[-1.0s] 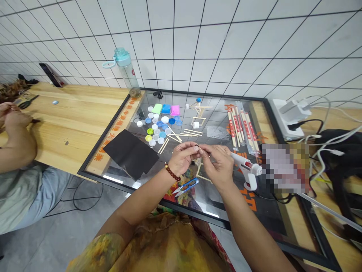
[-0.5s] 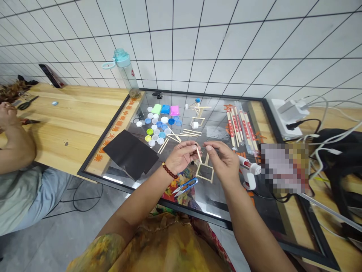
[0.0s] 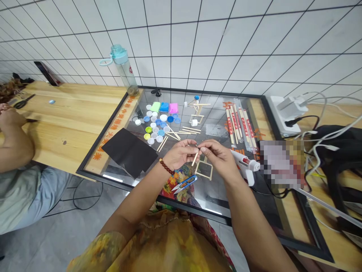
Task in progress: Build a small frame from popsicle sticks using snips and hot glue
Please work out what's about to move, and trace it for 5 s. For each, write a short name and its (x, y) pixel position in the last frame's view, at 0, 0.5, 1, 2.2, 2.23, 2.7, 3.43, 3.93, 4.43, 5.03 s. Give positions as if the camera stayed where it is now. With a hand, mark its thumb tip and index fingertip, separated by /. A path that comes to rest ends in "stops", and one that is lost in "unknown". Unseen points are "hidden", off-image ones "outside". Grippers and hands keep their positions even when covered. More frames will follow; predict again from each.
short wooden stick: (196, 157) (199, 147) (199, 146) (196, 149) (195, 148) (184, 147) (187, 144) (189, 143) (191, 144) (201, 149)
left hand: (198, 150)/(195, 144) (203, 148)/(201, 146) (203, 147)/(201, 146) (195, 143)/(194, 144) (193, 142)/(192, 143) (184, 137)/(185, 139) (182, 138)/(183, 140) (186, 138)/(185, 141) (191, 139)/(191, 140) (203, 149)/(204, 149)
right hand: (201, 148)/(198, 148) (206, 144)/(204, 145) (205, 145)/(202, 146) (203, 140)/(203, 136) (203, 136)/(205, 132) unknown

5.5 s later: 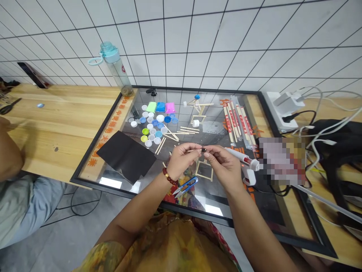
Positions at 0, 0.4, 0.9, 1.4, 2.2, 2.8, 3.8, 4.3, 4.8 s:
left hand: (202, 151)/(203, 148) (202, 152)/(202, 152) (203, 156)/(204, 153) (201, 154)/(202, 153) (199, 153)/(201, 151) (202, 153)/(202, 153) (201, 153)/(201, 152) (203, 153)/(203, 154) (203, 154)/(203, 157)
right hand: (205, 154)/(203, 148) (207, 154)/(204, 146) (206, 155)/(203, 153) (205, 155)/(203, 151) (206, 155)/(206, 150) (205, 156)/(203, 149) (206, 155)/(207, 148) (205, 153)/(205, 153) (206, 154)/(205, 155)

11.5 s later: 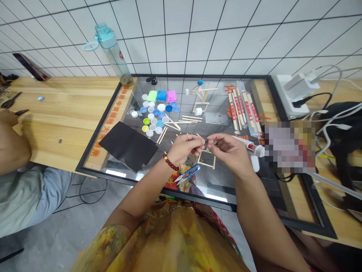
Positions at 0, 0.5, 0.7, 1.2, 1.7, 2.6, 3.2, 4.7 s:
left hand: (207, 141)/(205, 143) (208, 140)/(205, 142) (209, 141)/(206, 138) (207, 138)/(203, 136) (208, 139)/(202, 136) (206, 140)/(201, 138) (209, 139)/(203, 137) (209, 142)/(204, 141)

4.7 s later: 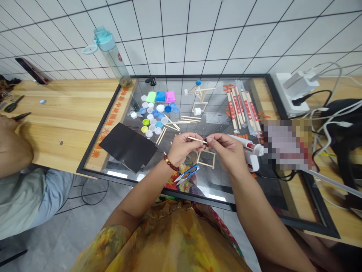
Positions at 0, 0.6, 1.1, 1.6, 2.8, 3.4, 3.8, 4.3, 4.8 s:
right hand: (208, 139)/(207, 140) (209, 138)/(208, 139) (206, 140)/(206, 142) (205, 143)/(209, 136) (203, 142)/(205, 139) (207, 139)/(205, 141) (221, 174)/(219, 172) (207, 147)/(206, 143) (206, 144)/(205, 144)

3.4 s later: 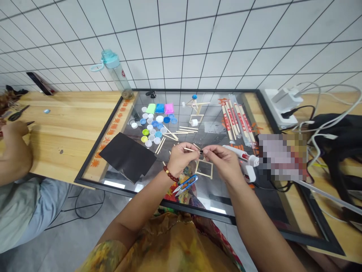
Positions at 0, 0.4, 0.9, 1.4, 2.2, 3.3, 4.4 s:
left hand: (200, 153)/(197, 151) (199, 150)/(194, 148) (204, 155)/(199, 153) (205, 154)/(200, 152) (205, 156)/(200, 153) (208, 157)/(201, 156) (203, 152)/(197, 151)
right hand: (204, 149)/(202, 151) (218, 184)/(216, 182) (204, 157)/(203, 153) (203, 154)/(202, 154) (204, 159)/(202, 158) (207, 161)/(205, 158) (237, 166)/(246, 167)

